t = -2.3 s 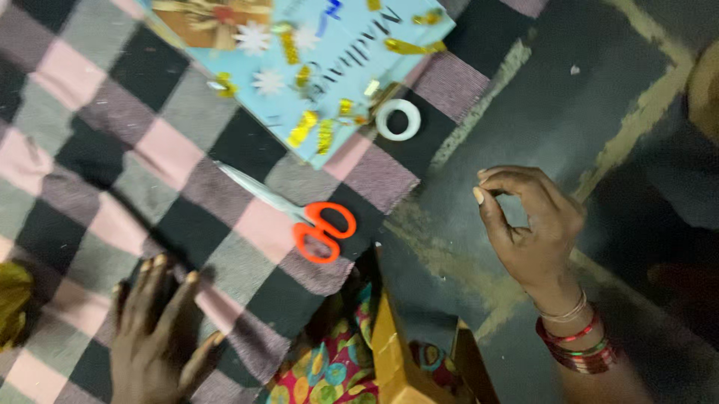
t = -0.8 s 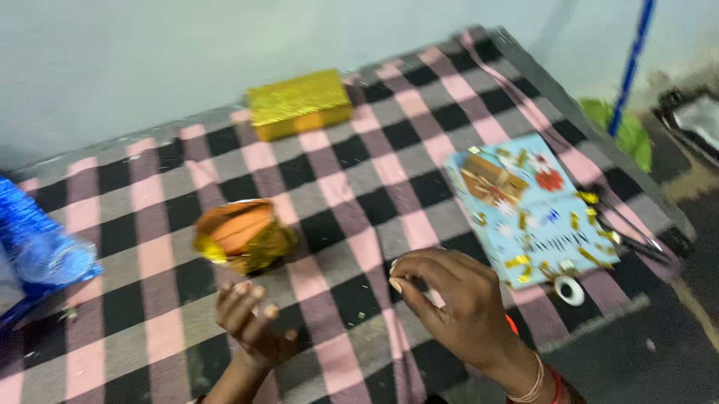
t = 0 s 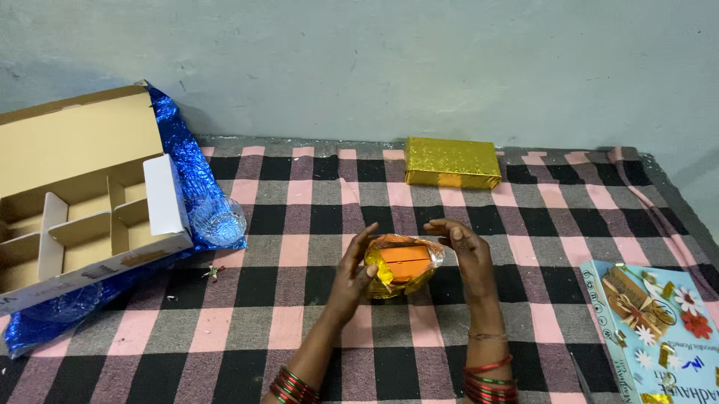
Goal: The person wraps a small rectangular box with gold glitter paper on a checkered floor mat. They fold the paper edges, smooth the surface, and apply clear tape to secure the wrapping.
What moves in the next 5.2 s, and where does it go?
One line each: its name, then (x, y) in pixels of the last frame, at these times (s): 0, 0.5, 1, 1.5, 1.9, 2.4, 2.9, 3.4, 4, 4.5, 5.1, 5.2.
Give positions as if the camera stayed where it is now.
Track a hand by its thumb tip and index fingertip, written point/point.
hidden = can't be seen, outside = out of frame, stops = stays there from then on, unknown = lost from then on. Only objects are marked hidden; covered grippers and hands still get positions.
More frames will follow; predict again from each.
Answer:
small orange box partly wrapped in gold paper: (401, 267) (428, 264) (434, 268) (437, 271) (433, 271) (433, 269) (440, 266) stops
left hand: (379, 261)/(372, 224) (419, 258)/(414, 237) (426, 256)/(423, 250) (430, 253)/(434, 249) (393, 241)/(413, 224) (415, 267)/(418, 248) (422, 261)/(421, 252) (422, 259)/(422, 248) (424, 263)/(424, 251) (423, 272)/(400, 217) (438, 277)/(405, 209) (437, 278)/(417, 219)
right hand: (459, 230)/(435, 224) (491, 249)/(469, 231) (421, 274)/(436, 234) (424, 276)/(446, 223) (427, 270)/(440, 232) (427, 266)/(437, 235) (484, 260)/(486, 220) (443, 280)/(463, 221) (438, 268)/(457, 224) stops

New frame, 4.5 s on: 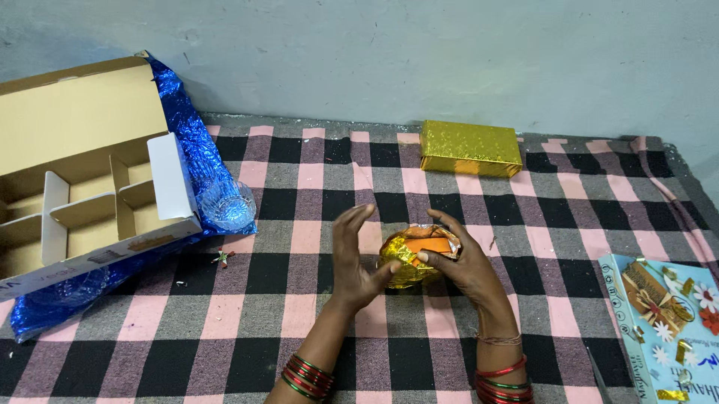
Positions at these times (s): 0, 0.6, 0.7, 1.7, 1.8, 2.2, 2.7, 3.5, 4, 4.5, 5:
left hand: (402, 265)/(375, 214) (418, 268)/(380, 204) (418, 269)/(393, 213) (410, 258)/(387, 212) (408, 260)/(383, 213) (409, 260)/(386, 211) (411, 267)/(388, 213) (408, 269)/(384, 211) (413, 264)/(387, 213) stops
right hand: (418, 258)/(430, 215) (420, 260)/(428, 216) (420, 260)/(428, 216) (414, 250)/(429, 208) (411, 247)/(429, 206) (417, 241)/(426, 210) (398, 255)/(387, 243) (392, 272)/(403, 248) (404, 253)/(405, 240) stops

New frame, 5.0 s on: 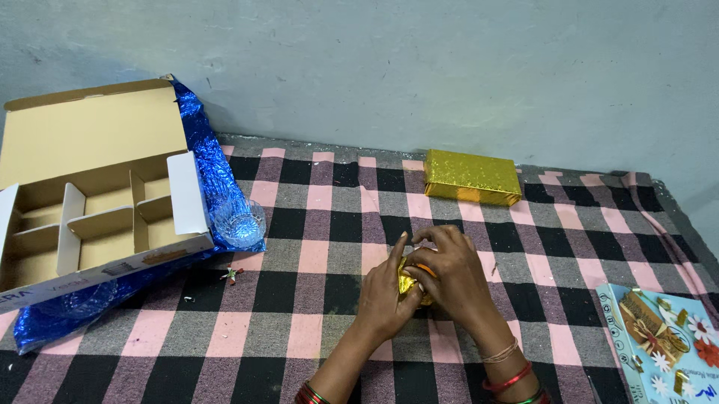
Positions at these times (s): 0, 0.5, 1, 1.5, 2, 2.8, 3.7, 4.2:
left hand: (417, 288)/(400, 234) (416, 285)/(404, 240) (417, 286)/(406, 232) (429, 294)/(409, 234) (417, 281)/(412, 239) (416, 271)/(402, 249) (399, 273)/(397, 263) (407, 279)/(407, 270)
right hand: (411, 273)/(411, 261) (413, 273)/(398, 255) (421, 282)/(413, 269) (429, 295)/(411, 272) (432, 285)/(418, 270) (428, 297)/(423, 278) (418, 287)/(420, 273) (419, 287)/(420, 271)

